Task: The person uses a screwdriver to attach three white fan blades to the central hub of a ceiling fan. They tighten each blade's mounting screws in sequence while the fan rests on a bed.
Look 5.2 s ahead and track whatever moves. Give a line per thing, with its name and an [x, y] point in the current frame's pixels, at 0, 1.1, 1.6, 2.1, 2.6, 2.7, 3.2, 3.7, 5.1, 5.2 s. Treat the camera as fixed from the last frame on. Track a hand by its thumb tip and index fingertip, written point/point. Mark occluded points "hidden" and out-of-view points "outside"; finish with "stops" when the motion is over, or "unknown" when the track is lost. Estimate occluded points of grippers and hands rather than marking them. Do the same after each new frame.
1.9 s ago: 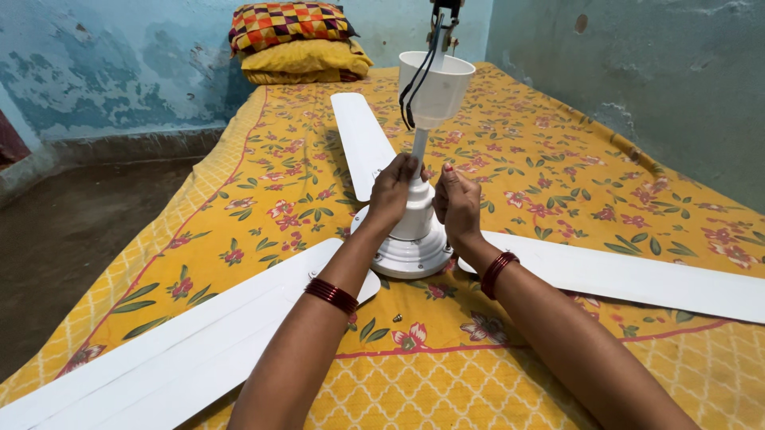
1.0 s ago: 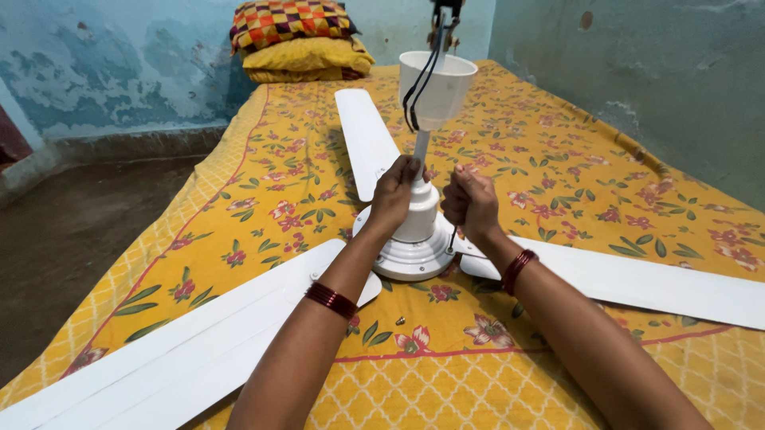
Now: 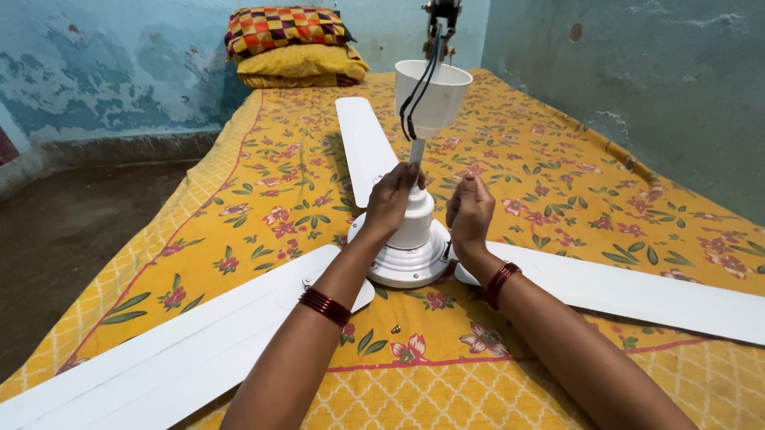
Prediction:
red-handled screwdriver: [451, 236] [449, 235] [457, 224] [455, 221] [445, 219] [444, 219] [449, 216] [449, 215] [451, 220] [453, 221]
left hand: [416, 165]/[424, 183] [416, 165]/[423, 185] [412, 162]/[420, 181] [418, 167]/[417, 165] [418, 164]/[408, 157] [435, 172]/[430, 160] [456, 193]/[459, 183] [462, 189]/[458, 188] [453, 197]/[456, 198] [451, 200]/[458, 197]
right hand: [472, 173]/[462, 196] [450, 178]/[461, 203] [464, 176]/[458, 181] [443, 196]/[455, 196] [433, 204]/[442, 200] [432, 204]/[441, 202] [446, 233]/[443, 223] [440, 239]/[441, 240] [446, 245]/[444, 244] [446, 245]/[445, 245]

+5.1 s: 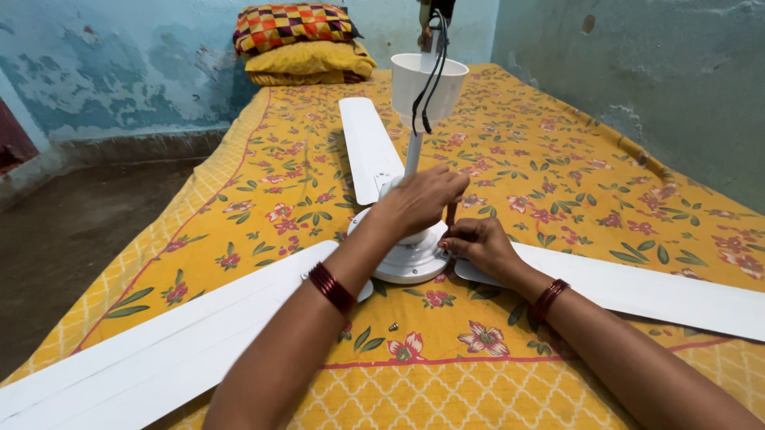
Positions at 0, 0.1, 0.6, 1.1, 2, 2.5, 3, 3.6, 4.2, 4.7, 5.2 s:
left hand: [453, 195]/[456, 196] [450, 198]/[457, 195] [437, 195]/[434, 198] [447, 192]/[436, 204] [468, 194]/[471, 198] [467, 188]/[469, 191] [466, 186]/[467, 188] [466, 196]/[473, 193] [462, 188]/[461, 183] [471, 196]/[452, 189] [472, 191]/[470, 184]

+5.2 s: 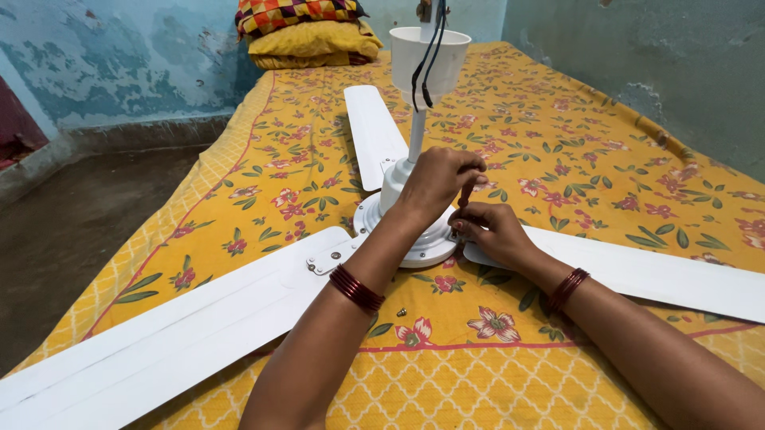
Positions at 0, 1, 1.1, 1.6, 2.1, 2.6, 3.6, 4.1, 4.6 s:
left hand: [483, 175]/[482, 167] [484, 177]/[463, 171] [488, 179]/[465, 170] [489, 167]/[453, 175] [471, 168]/[477, 159] [482, 172]/[466, 166] [478, 167]/[475, 163] [496, 169]/[475, 161] [484, 166]/[481, 158]

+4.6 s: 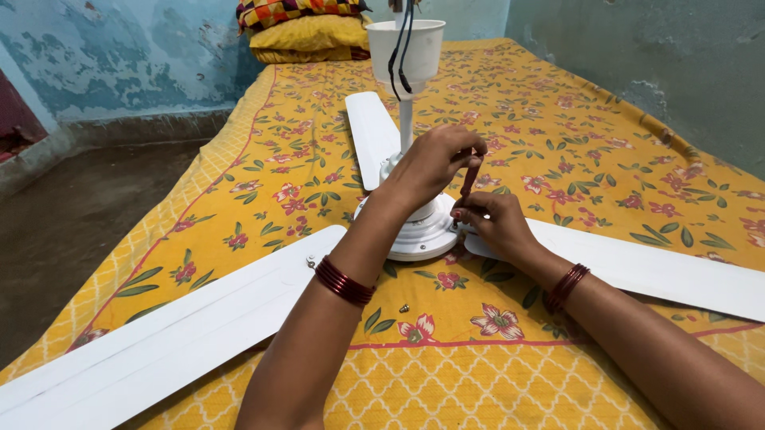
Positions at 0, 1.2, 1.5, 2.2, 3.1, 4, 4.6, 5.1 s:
left hand: [480, 159]/[477, 151] [491, 164]/[480, 155] [486, 162]/[477, 156] [500, 161]/[471, 157] [496, 157]/[468, 159] [479, 151]/[467, 145] [482, 162]/[479, 153] [492, 156]/[477, 149]

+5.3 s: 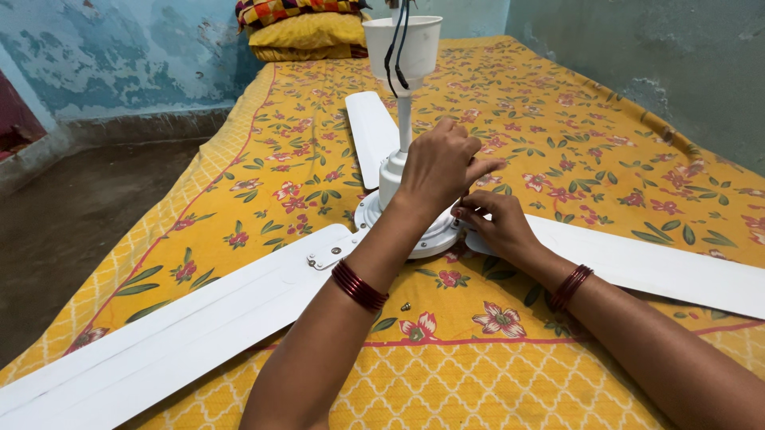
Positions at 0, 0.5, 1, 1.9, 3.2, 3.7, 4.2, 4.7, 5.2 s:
red-handled screwdriver: [464, 192] [466, 188] [463, 189] [463, 187] [463, 186] [463, 189] [465, 188] [465, 189] [443, 181]
left hand: [502, 164]/[471, 157] [489, 161]/[482, 155] [497, 161]/[468, 153] [478, 158]/[473, 156] [477, 155]/[461, 154] [495, 156]/[466, 161] [479, 161]/[483, 150] [493, 155]/[473, 153] [466, 140]/[435, 138]

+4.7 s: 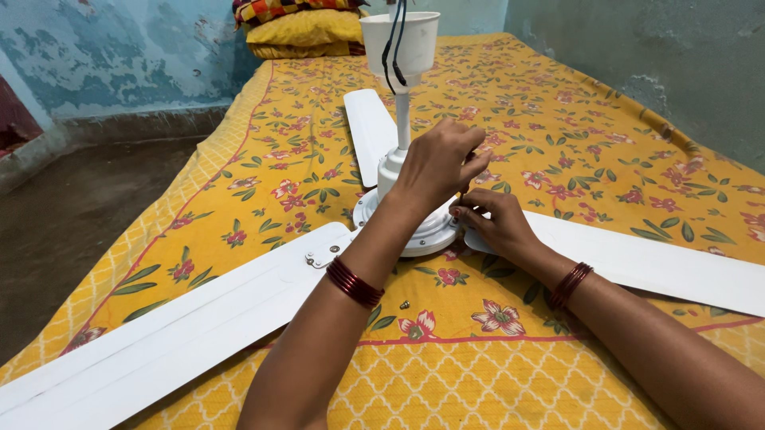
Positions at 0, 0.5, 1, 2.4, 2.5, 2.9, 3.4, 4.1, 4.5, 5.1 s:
red-handled screwdriver: [464, 188] [441, 180] [413, 235] [426, 276] stops
left hand: [491, 153]/[471, 152] [464, 138]/[433, 136] [428, 210]/[426, 203] [398, 236]/[375, 205] [397, 233]/[379, 192] [422, 158]/[407, 143] [424, 154]/[408, 142] stops
right hand: [455, 212]/[453, 208] [453, 219]/[456, 211] [456, 221]/[457, 215] [461, 220]/[453, 215] [464, 223]/[453, 215] [454, 220]/[454, 214] [461, 221]/[449, 210] [464, 227]/[449, 217] [457, 222]/[453, 216] [453, 222]/[453, 214]

